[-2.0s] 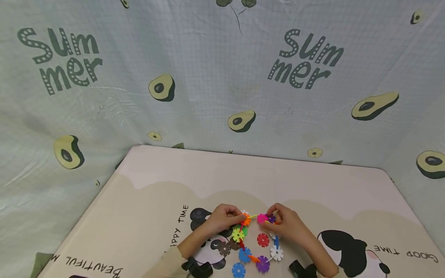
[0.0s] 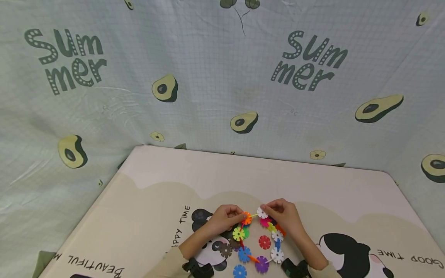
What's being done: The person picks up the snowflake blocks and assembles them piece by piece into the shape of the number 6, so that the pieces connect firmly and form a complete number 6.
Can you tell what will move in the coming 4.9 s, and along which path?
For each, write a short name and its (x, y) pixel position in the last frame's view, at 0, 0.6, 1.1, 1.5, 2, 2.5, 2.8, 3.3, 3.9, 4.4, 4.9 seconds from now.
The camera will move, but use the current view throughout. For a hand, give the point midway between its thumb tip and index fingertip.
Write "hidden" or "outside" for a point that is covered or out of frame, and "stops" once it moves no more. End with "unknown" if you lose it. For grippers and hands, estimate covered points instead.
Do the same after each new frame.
chain of interlocked multicolored snowflake blocks: (238, 233) (239, 233) (238, 235) (236, 235) (238, 235) (233, 238) (233, 239) (232, 247) (232, 248) stops
white snowflake block: (262, 212) (264, 213) (262, 215) (261, 215) (262, 214) (254, 213) (254, 214) (249, 218) stops
dark purple snowflake block: (272, 220) (272, 220) (272, 220) (272, 220) (272, 220) (272, 220) (273, 217) (272, 213) (261, 216) (259, 219) (255, 221)
right hand: (261, 207) (262, 206) (260, 209) (258, 209) (261, 207) (269, 217) (267, 220) (269, 213) (260, 217) (255, 221) (251, 222)

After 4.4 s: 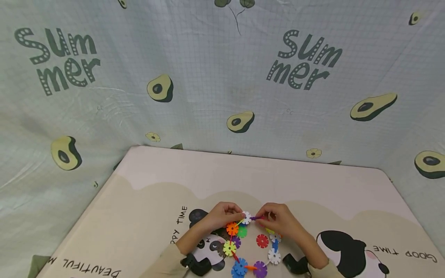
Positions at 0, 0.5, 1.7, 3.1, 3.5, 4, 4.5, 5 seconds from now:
chain of interlocked multicolored snowflake blocks: (229, 248) (230, 250) (231, 251) (233, 251) (233, 250) (235, 248) (245, 244) (247, 245)
white snowflake block: (246, 218) (246, 219) (246, 219) (246, 219) (245, 218) (243, 215) (241, 209) (244, 210)
dark purple snowflake block: (256, 219) (253, 220) (253, 219) (253, 219) (251, 218) (250, 213) (247, 206) (250, 207)
orange snowflake block: (279, 230) (279, 230) (279, 230) (279, 230) (279, 230) (279, 230) (282, 229) (291, 219)
right hand: (253, 220) (249, 221) (249, 220) (257, 221) (255, 219) (267, 212) (276, 226) (284, 219)

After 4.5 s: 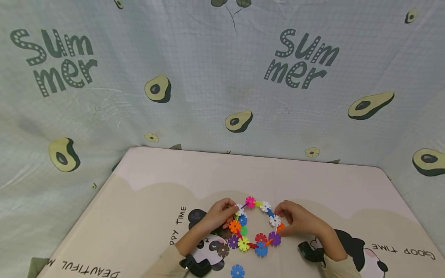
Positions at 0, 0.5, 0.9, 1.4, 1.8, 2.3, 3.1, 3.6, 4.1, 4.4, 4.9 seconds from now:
dark purple snowflake block: (245, 205) (248, 207) (251, 211) stops
orange snowflake block: (281, 228) (290, 218) (279, 203) (257, 197) (252, 202) (249, 205) stops
right hand: (275, 226) (283, 219) (275, 205) (254, 199) (248, 203) (245, 205) (245, 206) (243, 207) (243, 204) (249, 205) (255, 229)

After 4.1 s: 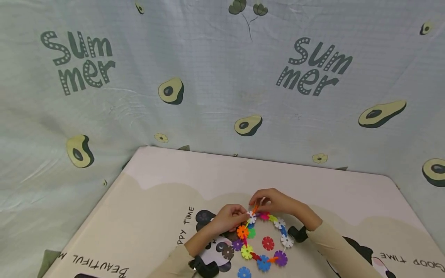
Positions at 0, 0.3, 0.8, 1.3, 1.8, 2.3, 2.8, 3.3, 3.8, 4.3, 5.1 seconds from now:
red snowflake block: (268, 243) (268, 243) (268, 243) (267, 243) (268, 241) (267, 228) (267, 208) (265, 204) (262, 204) (262, 204) (259, 207)
right hand: (251, 208) (257, 208) (262, 233) (263, 245) (262, 240) (263, 224) (264, 205) (261, 200) (260, 200) (259, 201) (256, 204)

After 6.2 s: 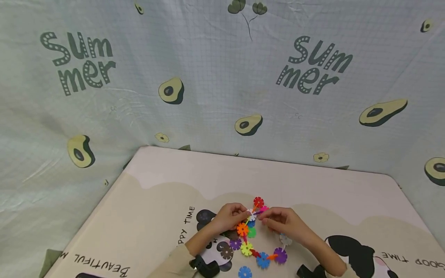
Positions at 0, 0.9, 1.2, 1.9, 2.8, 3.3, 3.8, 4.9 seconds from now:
blue snowflake block: (245, 273) (245, 273) (243, 275) hidden (266, 225) (276, 205) (271, 205) (265, 204)
left hand: (246, 215) (246, 214) (246, 214) (246, 214) (246, 205) (252, 200) (255, 204) (254, 205)
right hand: (259, 220) outside outside outside (266, 223) (276, 204) (271, 205) (265, 205)

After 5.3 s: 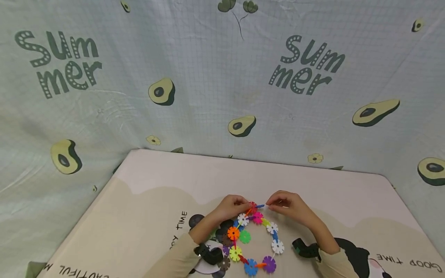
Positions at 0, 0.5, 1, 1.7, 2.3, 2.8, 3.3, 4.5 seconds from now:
green snowflake block: (245, 236) (245, 236) (245, 237) (245, 237) (252, 231) (267, 209) stops
right hand: (265, 207) (247, 229) (242, 238) (241, 237) (250, 227) (266, 206) stops

